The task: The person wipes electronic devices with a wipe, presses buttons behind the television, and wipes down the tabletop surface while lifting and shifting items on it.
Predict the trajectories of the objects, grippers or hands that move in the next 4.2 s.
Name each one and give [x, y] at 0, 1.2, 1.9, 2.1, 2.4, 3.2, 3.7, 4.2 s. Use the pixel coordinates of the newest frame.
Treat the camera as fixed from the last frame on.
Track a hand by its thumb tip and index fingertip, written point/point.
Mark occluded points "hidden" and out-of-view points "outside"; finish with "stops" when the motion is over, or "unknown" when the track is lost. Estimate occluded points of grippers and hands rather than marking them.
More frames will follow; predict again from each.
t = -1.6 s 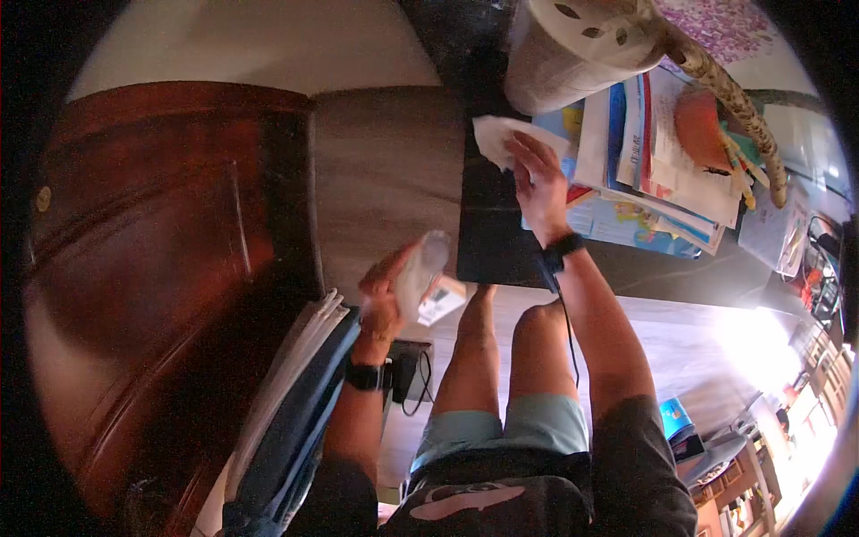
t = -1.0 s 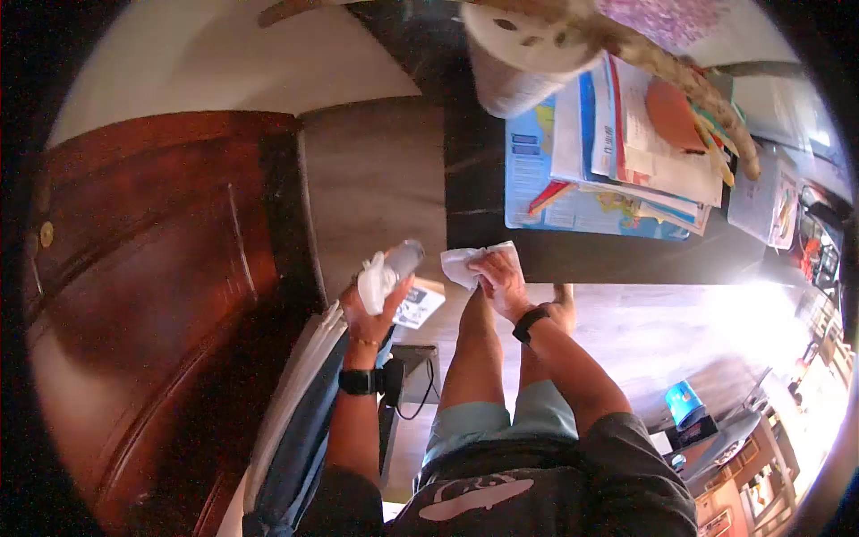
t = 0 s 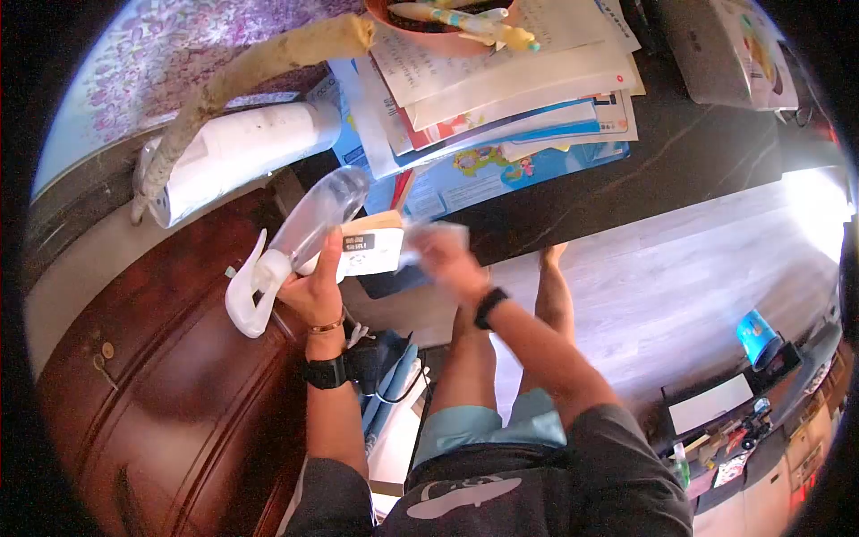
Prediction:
white wipe: [438, 240] [482, 222] [413, 269] [535, 207] [698, 158] [719, 127] [732, 140] [791, 130]
clear spray bottle: [303, 239] [357, 39] [357, 39] [357, 39] [357, 39] [357, 39] [357, 39] hidden
small printed box: [370, 246] [410, 130] [353, 256] [368, 234] [441, 198] [476, 183] stops
left hand: [329, 231]/[308, 219] [397, 115]/[354, 96] [327, 266]/[333, 253] [346, 237]/[355, 220] [422, 196]/[422, 186] [679, 176]/[673, 165] [777, 165]/[779, 155] [779, 126]/[781, 108]
right hand: [423, 253]/[416, 245] [494, 242]/[482, 216] [416, 283]/[400, 265] [541, 225]/[534, 204] [698, 176]/[698, 158] [715, 134]/[717, 116] [730, 150]/[723, 129] [789, 142]/[794, 128]

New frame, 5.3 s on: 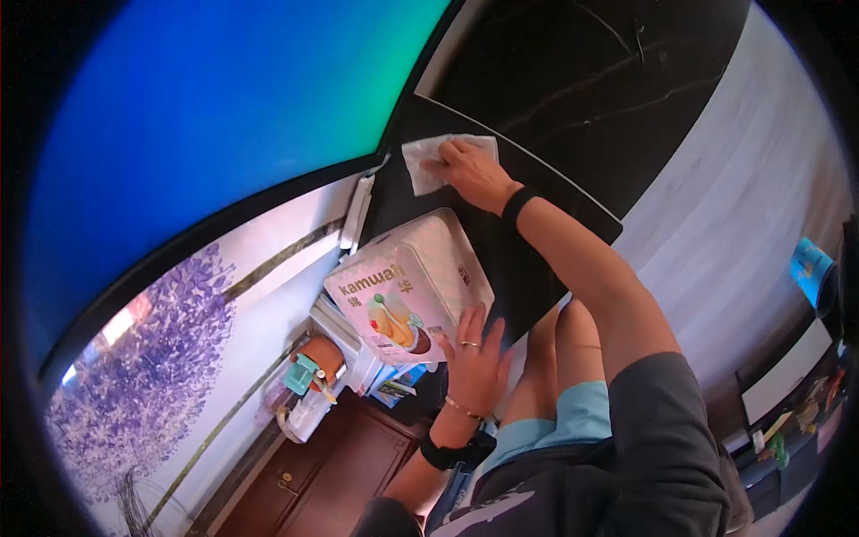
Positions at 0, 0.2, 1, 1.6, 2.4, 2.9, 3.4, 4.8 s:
white wipe: [440, 160] [429, 138] [521, 206] [430, 219] [531, 178] [648, 191] [603, 153] hidden
pink Kamwah tin: [409, 289] [416, 285] [431, 314] [431, 321] [412, 288] [410, 262] stops
left hand: [500, 342]/[491, 312] [422, 281]/[378, 248] [429, 304]/[393, 280] [474, 385]/[426, 346] [453, 355]/[401, 315] [517, 327]/[478, 290] [532, 168]/[473, 195] [539, 237]/[522, 228]
right hand: [450, 170]/[427, 162] [428, 151]/[411, 135] [526, 231]/[516, 194] [442, 242]/[422, 247] [536, 192]/[522, 158] [654, 195]/[654, 178] [615, 165]/[592, 146] unknown

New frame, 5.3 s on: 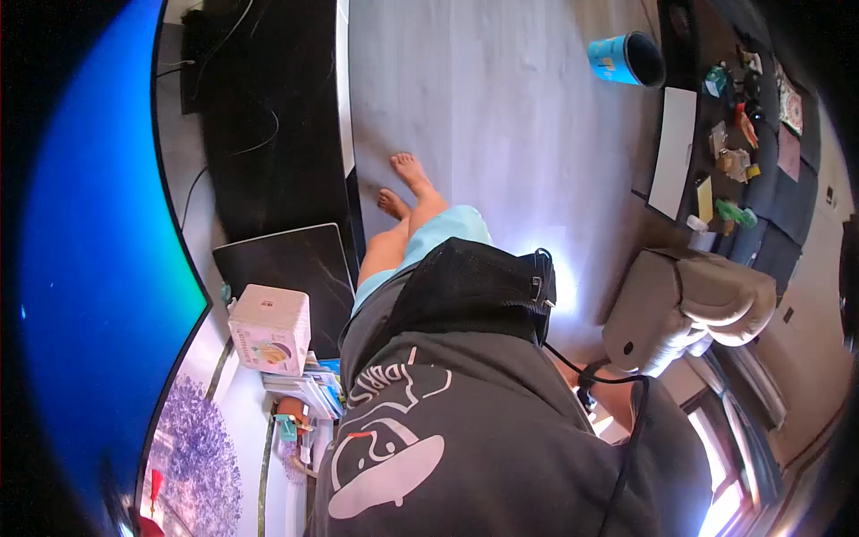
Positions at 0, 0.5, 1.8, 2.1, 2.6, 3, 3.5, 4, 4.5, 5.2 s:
white wipe: hidden hidden [299, 189] [300, 210] [275, 97] [295, 199] [249, 111] [238, 211] [214, 167] [275, 226]
left hand: [359, 397]/[358, 388] [412, 315]/[411, 292] [266, 249]/[258, 267] stops
right hand: [528, 358]/[522, 354] [532, 360]/[528, 346] [306, 194]/[301, 195] [304, 214]/[297, 218] [271, 98]/[263, 96] [293, 211]/[292, 212] [251, 108]/[236, 108] [235, 222]/[236, 223] [214, 165]/[212, 171] [282, 233]/[281, 240]

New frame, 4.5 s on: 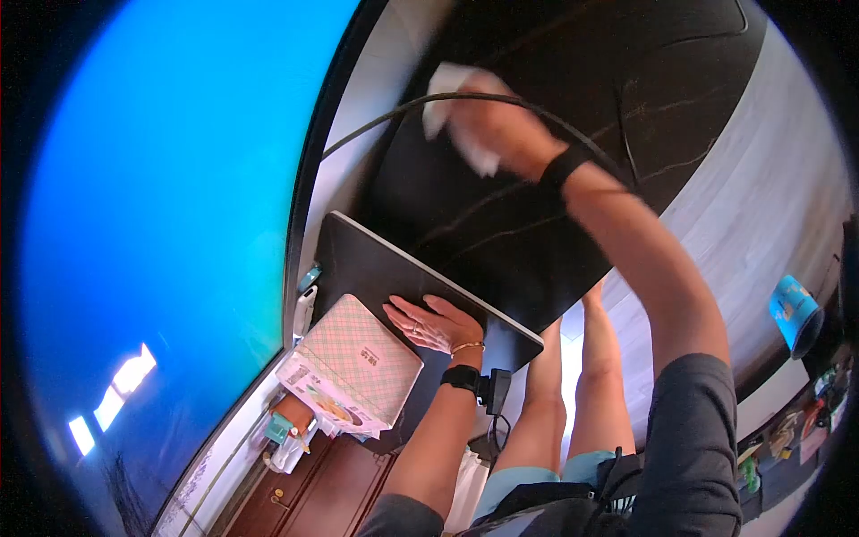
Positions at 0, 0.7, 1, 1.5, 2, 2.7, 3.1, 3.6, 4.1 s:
white wipe: [456, 110] [445, 249] [546, 268] [616, 141] [654, 102] [683, 114] [652, 125] [664, 2] [567, 207]
left hand: [426, 293]/[391, 295] [427, 294]/[391, 295] [427, 292]/[391, 295] [425, 292]/[391, 294] [425, 291]/[390, 294] [424, 292]/[392, 292] [425, 291]/[391, 291] [428, 289]/[395, 290] [476, 268]/[443, 306]
right hand: [460, 106]/[445, 114] [450, 271]/[441, 275] [548, 288]/[535, 284] [625, 166]/[611, 154] [654, 108]/[637, 95] [687, 124]/[672, 113] [650, 151]/[638, 139] [659, 7]/outside [589, 230]/[560, 207]

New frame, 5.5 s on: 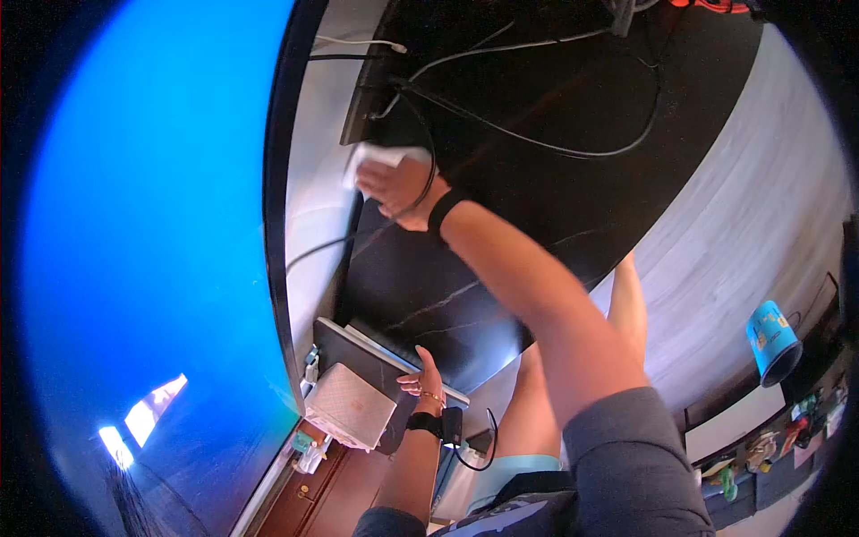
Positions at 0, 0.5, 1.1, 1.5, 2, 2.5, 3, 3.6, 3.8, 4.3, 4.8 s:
white wipe: [378, 164] outside [570, 261] [679, 57] [688, 91] [763, 76] [763, 76] [763, 76] [763, 76] hidden hidden
black router with antennas: hidden hidden hidden hidden hidden hidden hidden [681, 139] [592, 246] [454, 311] [459, 314]
red plastic basket: [711, 5] [711, 5] [711, 5] [711, 5] [711, 5] hidden hidden [588, 81] [533, 171] [432, 241] [443, 249]
coiled grey cable: [625, 12] [625, 12] [625, 12] [625, 12] [625, 12] [625, 12] outside [546, 264] [469, 301] [338, 295] [338, 295]
left hand: [416, 344]/[401, 377] [417, 345]/[396, 378] [499, 302]/[471, 288] [658, 233]/[642, 204] [709, 152]/[695, 148] outside outside [614, 286]/[602, 251] [539, 346]/[545, 318] [404, 350]/[399, 323] [507, 431]/[519, 424]
right hand: [382, 203]/[365, 180] [513, 38]/outside [581, 273]/[560, 251] [694, 91]/[667, 47] [690, 146]/[666, 100] unknown

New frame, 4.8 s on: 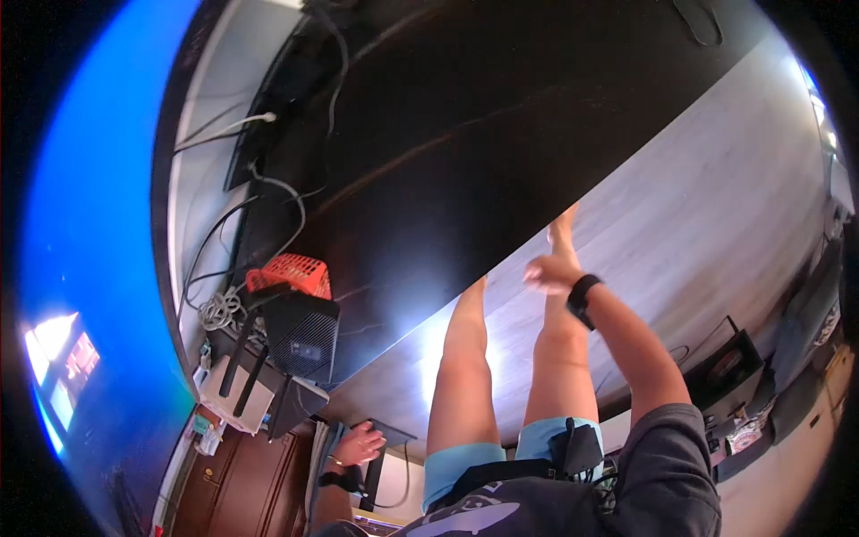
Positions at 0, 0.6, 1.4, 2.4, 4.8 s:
white wipe: hidden hidden [558, 209] [609, 50] [386, 225]
left hand: [357, 427]/[367, 422] [451, 370]/[453, 369] [428, 375]/[432, 368] [439, 383]/[448, 378] [441, 388]/[447, 381]
right hand: [529, 281]/[529, 279] [558, 167]/[558, 156] [543, 271]/[544, 263] [602, 97]/[588, 69] [386, 247]/[378, 241]

